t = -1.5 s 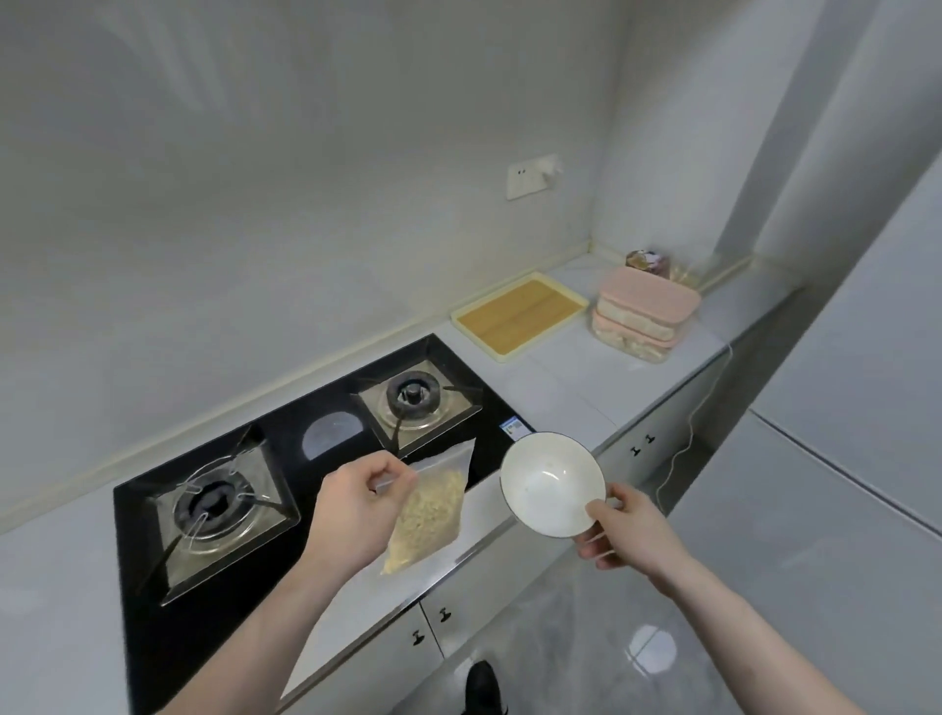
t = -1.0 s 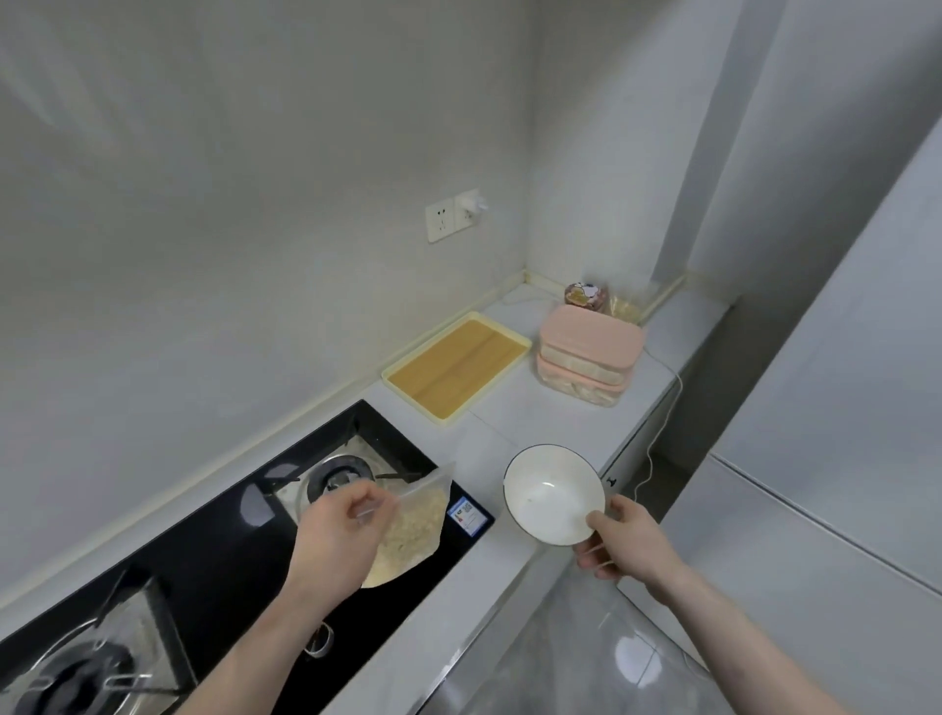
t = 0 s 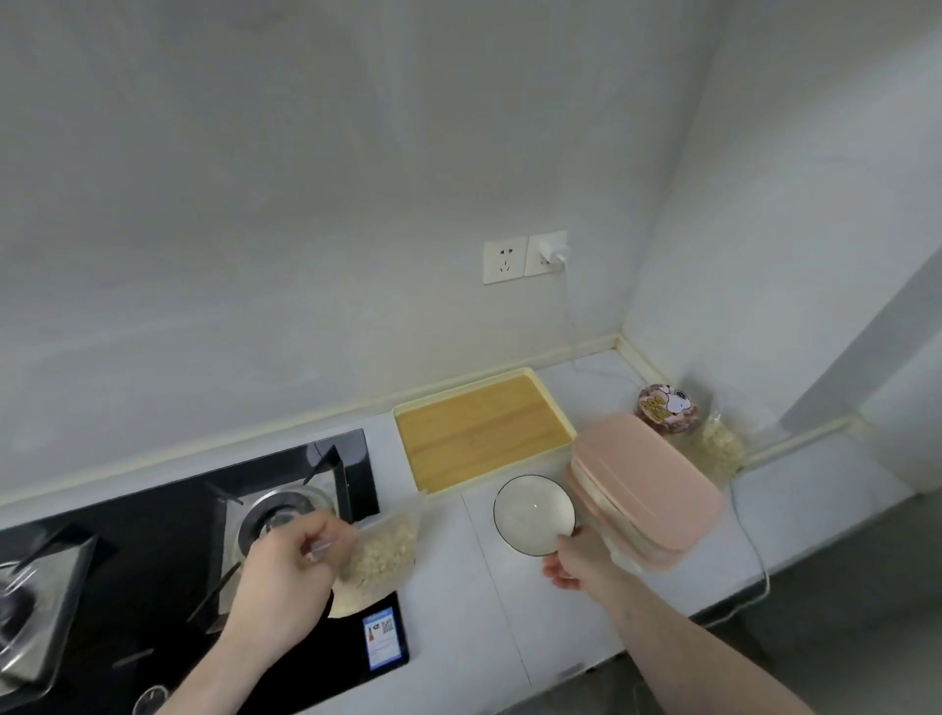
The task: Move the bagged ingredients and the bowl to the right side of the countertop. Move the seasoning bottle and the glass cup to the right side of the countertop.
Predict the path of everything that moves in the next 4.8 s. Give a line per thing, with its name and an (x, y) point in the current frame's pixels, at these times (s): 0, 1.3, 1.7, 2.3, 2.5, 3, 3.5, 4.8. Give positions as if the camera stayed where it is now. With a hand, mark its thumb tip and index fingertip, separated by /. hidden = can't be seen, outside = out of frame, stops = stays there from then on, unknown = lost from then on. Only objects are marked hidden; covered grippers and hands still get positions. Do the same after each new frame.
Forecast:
clear bag of pale grains: (380, 557) (570, 496) (697, 404) (723, 433) (720, 428) (724, 441) (718, 443) hidden
white bowl with dark rim: (533, 515) hidden (548, 484) (548, 484) (548, 484) (548, 484) (548, 484) hidden
left hand: (353, 535)/(355, 555) (549, 454)/(550, 463) (524, 404)/(521, 396) (483, 462)/(485, 455) (478, 476)/(479, 468) (481, 496)/(481, 489) (465, 514)/(464, 505) outside
right hand: (564, 547)/(556, 543) (599, 449)/(601, 455) (718, 365)/(713, 372) (760, 390)/(750, 389) (754, 398)/(746, 398) (738, 459)/(733, 460) (745, 453)/(739, 442) outside

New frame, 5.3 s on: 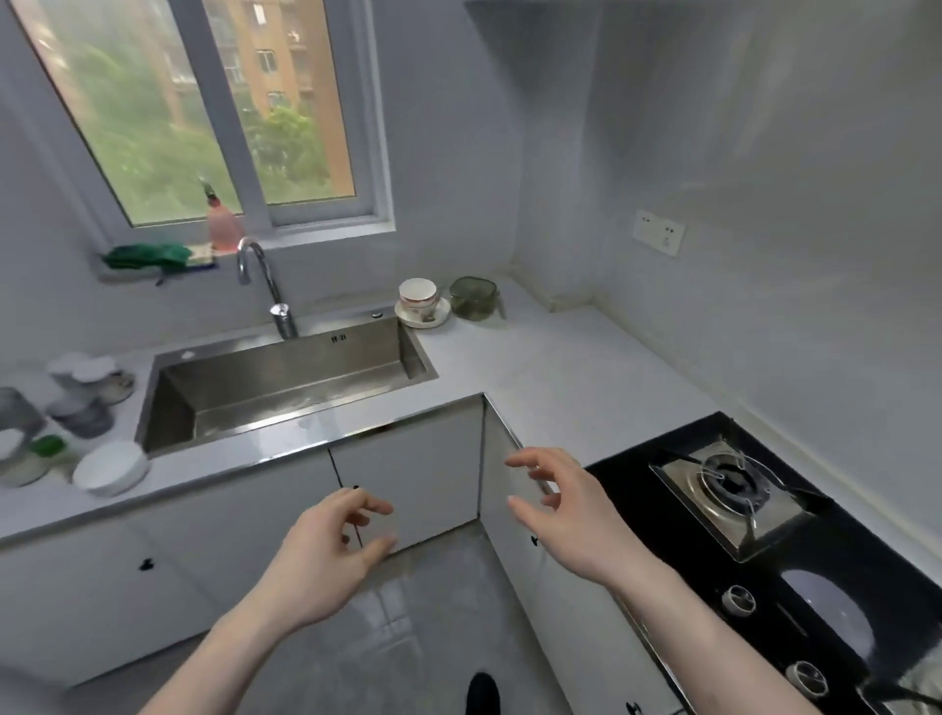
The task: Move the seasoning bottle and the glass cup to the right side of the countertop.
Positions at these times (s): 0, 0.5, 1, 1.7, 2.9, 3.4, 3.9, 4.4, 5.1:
small plain white bowl: (110, 467) (110, 467) (110, 467) (110, 467) (153, 417) (288, 373) (440, 435) (642, 608) outside
green-capped seasoning bottle: (54, 453) (54, 453) (54, 453) (54, 453) (56, 414) (227, 333) (388, 362) (599, 468) outside
left hand: (393, 538)/(390, 523) (284, 440)/(279, 429) (182, 429)/(174, 417) (26, 433)/(14, 419) (75, 416)/(70, 403) (242, 347)/(240, 333) (400, 383)/(409, 365) (598, 499)/(621, 483) outside
right hand: (512, 498)/(506, 464) (370, 404)/(362, 381) (283, 375)/(272, 361) (134, 412)/(142, 405) (178, 419)/(177, 418) (308, 391)/(310, 386) (455, 470)/(464, 459) (646, 674)/(658, 660) outside

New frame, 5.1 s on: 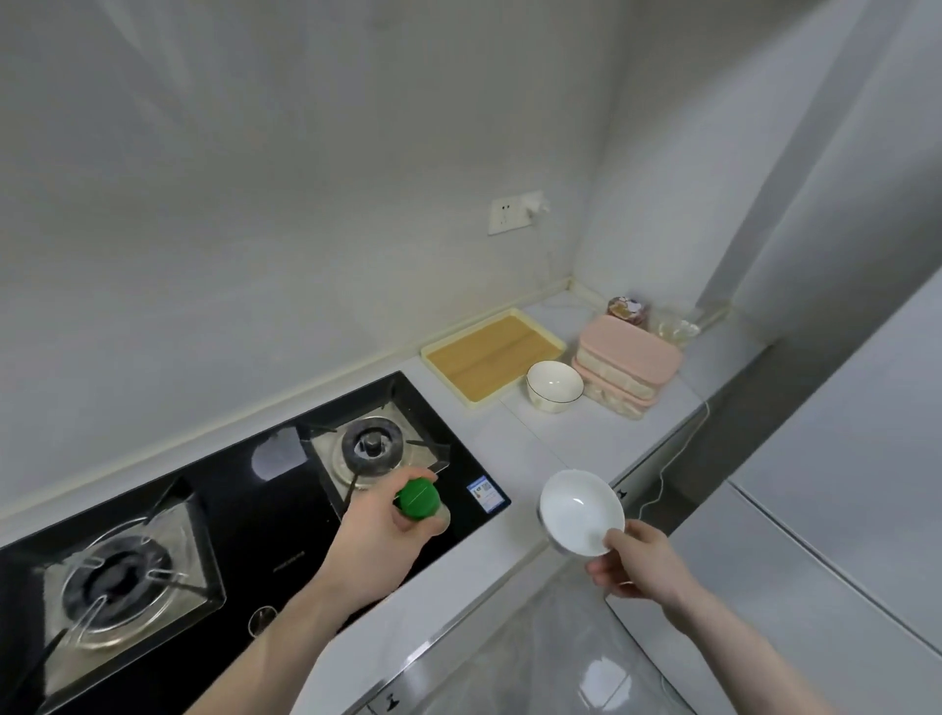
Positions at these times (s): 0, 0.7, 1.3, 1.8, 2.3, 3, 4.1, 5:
small plain white bowl: (581, 512) (601, 431) (591, 423) (592, 419) stops
green-capped seasoning bottle: (422, 504) (489, 408) (493, 372) (481, 368) (480, 374) stops
left hand: (443, 520)/(441, 488) (507, 414)/(501, 393) (509, 379)/(500, 361) (499, 367)/(481, 356) (492, 372)/(476, 358) (481, 471)/(465, 445) unknown
right hand: (613, 544)/(605, 542) (627, 440)/(624, 447) (614, 428)/(609, 435) (610, 413)/(624, 397) (609, 384)/(610, 366) (512, 422)/(491, 410) unknown

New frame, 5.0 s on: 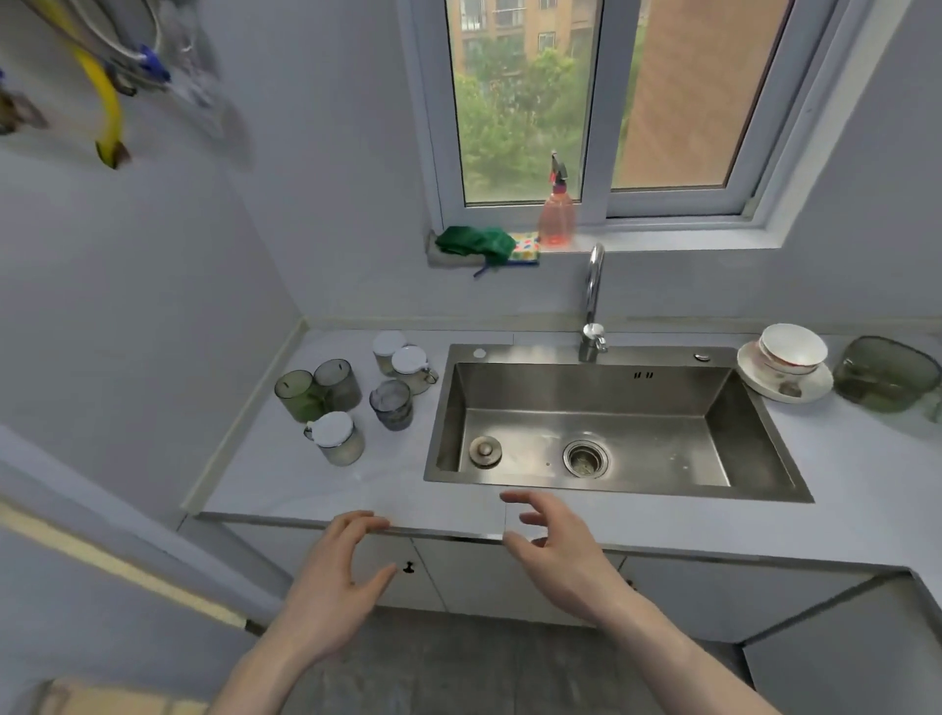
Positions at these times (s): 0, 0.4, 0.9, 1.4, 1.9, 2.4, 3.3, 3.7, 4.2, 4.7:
glass seasoning jar with white lid: (337, 436) (337, 436) (339, 432) (341, 432) (342, 431) (398, 413) outside outside hidden hidden
gray textured glass tumbler: (391, 404) (391, 404) (391, 404) (385, 407) (394, 431) (457, 432) outside outside hidden hidden
left hand: (394, 563)/(392, 523) (341, 445)/(335, 424) (340, 441)/(334, 406) (343, 440)/(339, 406) (345, 437)/(341, 407) (400, 425)/(402, 395) outside outside unknown
right hand: (511, 530)/(501, 495) (460, 438)/(457, 412) (384, 413)/(388, 383) (386, 414)/(383, 378) (386, 444)/(396, 409) (437, 441)/(467, 405) outside outside unknown

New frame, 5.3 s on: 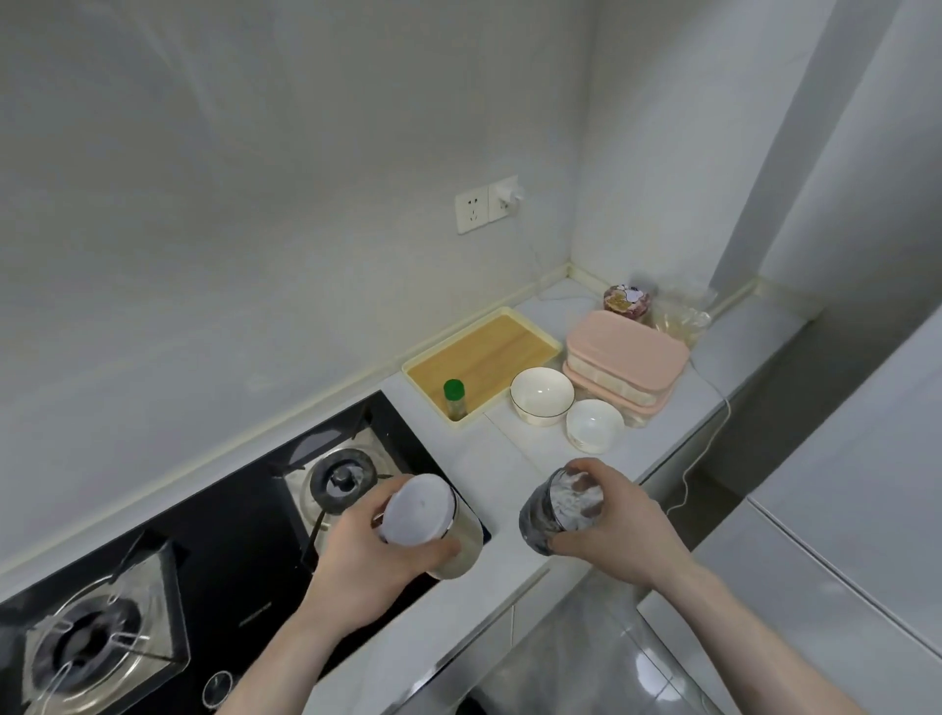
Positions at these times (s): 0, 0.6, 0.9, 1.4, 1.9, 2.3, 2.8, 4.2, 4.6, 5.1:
glass seasoning jar with white lid: (428, 520) (394, 426) (410, 397) (446, 387) (447, 380) (454, 370) (495, 323) (505, 336) (520, 318) hidden
gray textured glass tumbler: (561, 510) (514, 401) (505, 364) (481, 344) (470, 368) (474, 367) (486, 345) (486, 345) (486, 345) hidden
left hand: (457, 550)/(430, 487) (430, 456)/(392, 405) (445, 426)/(399, 389) (478, 415)/(426, 390) (478, 400)/(426, 394) (489, 393)/(423, 385) (463, 324)/(428, 342) (455, 411)/(432, 398) (419, 485)/(392, 471) outside
right hand: (549, 543)/(562, 472) (503, 424)/(510, 376) (501, 385)/(496, 343) (489, 361)/(472, 331) (480, 381)/(462, 355) (480, 379)/(463, 343) (518, 369)/(465, 330) (504, 361)/(505, 331) (454, 385)/(437, 356) outside

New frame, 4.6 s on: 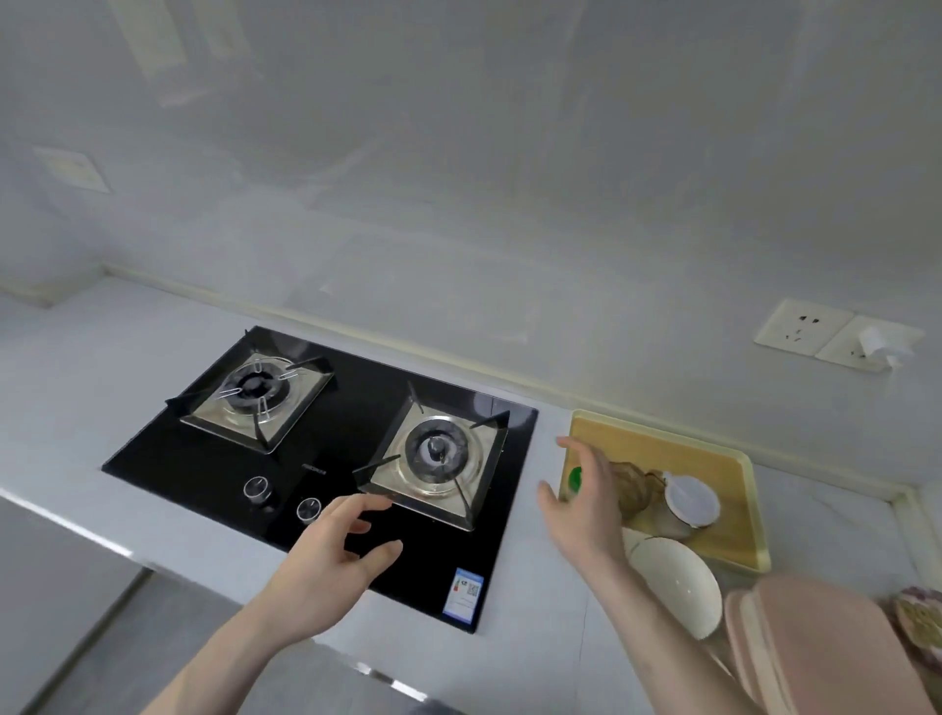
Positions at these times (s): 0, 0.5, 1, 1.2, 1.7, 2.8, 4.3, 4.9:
left hand: (396, 541)/(394, 503) outside outside outside unknown
right hand: (543, 488)/(557, 446) (45, 618)/(53, 539) outside outside outside unknown

